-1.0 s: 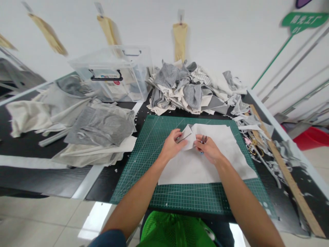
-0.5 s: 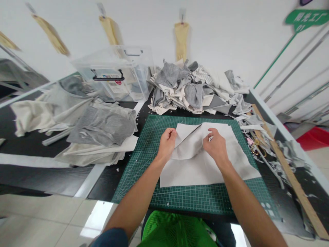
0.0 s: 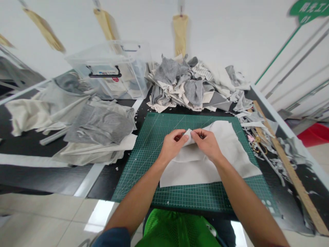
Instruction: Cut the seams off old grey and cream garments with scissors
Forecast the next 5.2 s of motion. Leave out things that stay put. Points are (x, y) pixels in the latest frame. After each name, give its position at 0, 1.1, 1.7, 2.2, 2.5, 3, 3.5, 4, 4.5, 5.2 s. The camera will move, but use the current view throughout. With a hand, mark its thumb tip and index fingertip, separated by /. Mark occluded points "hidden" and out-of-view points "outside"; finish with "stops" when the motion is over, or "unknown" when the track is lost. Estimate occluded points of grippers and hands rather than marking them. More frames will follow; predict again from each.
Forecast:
light grey fabric piece: (207, 157) (213, 157) stops
small dark thread scissors: (200, 134) (192, 137) (192, 137) (192, 137) (192, 138) (192, 139) (192, 139) (192, 139) (195, 137) (191, 141)
right hand: (191, 134)/(190, 136) (190, 141)/(189, 129) (190, 140)/(189, 130) (190, 140)/(188, 131) (190, 140)/(188, 132) (190, 141)/(189, 132) (189, 141)/(188, 133) (189, 141)/(187, 134) (192, 139)/(191, 132) (190, 145)/(187, 135)

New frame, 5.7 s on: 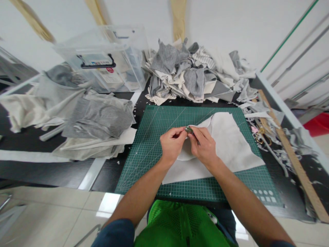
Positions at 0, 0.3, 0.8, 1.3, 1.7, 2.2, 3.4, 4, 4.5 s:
light grey fabric piece: (216, 149) (217, 149) (206, 154) (206, 150) (202, 150) (198, 153) (191, 163) (188, 167) (190, 168)
small dark thread scissors: (192, 132) (192, 132) (207, 125) (200, 135) (223, 117) (226, 121) (220, 124) (216, 129) (207, 131)
left hand: (186, 130)/(185, 129) (186, 130)/(185, 129) (179, 124)/(179, 124) (168, 122)/(170, 123) (170, 127)/(169, 117) (179, 144)/(195, 135) (200, 140)/(199, 146) (199, 127)/(200, 127) (198, 128)/(200, 124)
right hand: (191, 136)/(188, 127) (191, 136)/(187, 128) (201, 127)/(205, 120) (197, 139)/(200, 144) (223, 123)/(221, 122) (224, 124)/(228, 124) (215, 124)/(218, 128) (208, 128)/(207, 122) (203, 132)/(203, 121)

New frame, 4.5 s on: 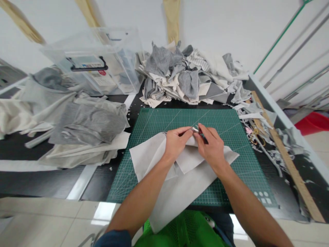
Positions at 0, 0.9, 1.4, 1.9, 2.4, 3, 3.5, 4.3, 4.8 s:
small dark thread scissors: (201, 134) (201, 135) (201, 135) (203, 135) (201, 135) (202, 135) (217, 132) (210, 134) (207, 134)
left hand: (192, 131)/(194, 127) (194, 133)/(194, 128) (194, 133)/(194, 128) (193, 132)/(194, 129) (194, 132)/(195, 129) (194, 132)/(195, 129) (188, 128)/(188, 124) (173, 130)/(178, 128) (194, 136)/(194, 132)
right hand: (197, 135)/(197, 124) (197, 135)/(195, 127) (198, 135)/(194, 130) (199, 135)/(197, 129) (199, 135)/(194, 130) (199, 135)/(195, 129) (210, 132)/(209, 125) (191, 159)/(186, 153) (199, 136)/(201, 132)

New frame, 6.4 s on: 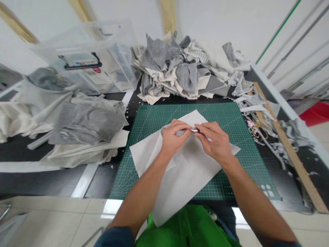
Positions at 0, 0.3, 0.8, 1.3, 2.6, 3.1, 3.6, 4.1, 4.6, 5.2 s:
small dark thread scissors: (198, 131) (199, 131) (202, 135) (200, 136) (199, 136) (199, 135) (208, 130) (200, 134) stops
left hand: (192, 129)/(192, 129) (192, 129)/(192, 130) (192, 129)/(189, 132) (191, 130)/(188, 135) (188, 132)/(187, 128) (188, 132)/(187, 128) (189, 127)/(188, 127) (186, 129)/(187, 131) (189, 131)/(190, 135) (190, 132)/(192, 136)
right hand: (196, 135)/(193, 127) (198, 134)/(193, 128) (196, 136)/(192, 132) (194, 139)/(190, 131) (194, 137)/(191, 133) (195, 137)/(192, 132) (200, 131)/(201, 123) (194, 135)/(194, 127) (195, 135)/(192, 128) (198, 134)/(194, 130)

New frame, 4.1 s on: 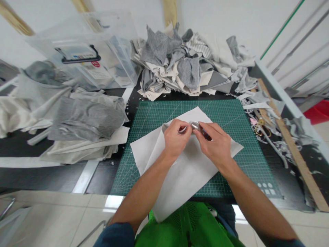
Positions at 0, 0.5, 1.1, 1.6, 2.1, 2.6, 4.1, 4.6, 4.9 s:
light grey fabric piece: (185, 161) (185, 160) (185, 160) (185, 161) (191, 159) (201, 155) stops
small dark thread scissors: (203, 131) (203, 132) (204, 132) (206, 132) (228, 119) (211, 127) (189, 134) stops
left hand: (188, 126)/(189, 128) (191, 128)/(192, 132) (193, 129)/(194, 133) (192, 126)/(197, 126) (172, 133)/(178, 119) (166, 129)/(166, 126) (181, 129)/(181, 127) (181, 130)/(185, 130) (181, 130)/(186, 133)
right hand: (197, 132)/(196, 124) (198, 132)/(195, 125) (201, 131)/(197, 127) (198, 130)/(196, 128) (223, 117)/(226, 110) (216, 132)/(213, 129) (187, 137)/(184, 120) (186, 136)/(183, 120) (188, 134)/(183, 123)

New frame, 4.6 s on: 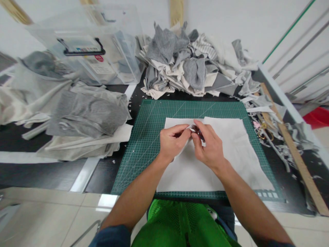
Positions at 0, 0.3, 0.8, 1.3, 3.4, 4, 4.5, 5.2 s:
light grey fabric piece: (209, 156) (209, 157) (209, 156) (210, 156) (195, 148) (194, 144) (218, 148) (218, 142)
small dark thread scissors: (199, 134) (198, 132) (197, 130) (197, 129) hidden (229, 120) (234, 135) (236, 130)
left hand: (189, 130)/(193, 130) (189, 130)/(194, 133) (190, 131)/(194, 135) (190, 131)/(195, 130) (164, 129)/(162, 127) (164, 123)/(160, 124) (210, 117)/(204, 113) (201, 134)/(195, 132)
right hand: (194, 136)/(193, 119) (196, 134)/(193, 123) (197, 134)/(192, 123) (198, 133)/(193, 125) (230, 125)/(236, 125) (224, 124)/(226, 120) (229, 119)/(221, 125) (234, 134)/(239, 132)

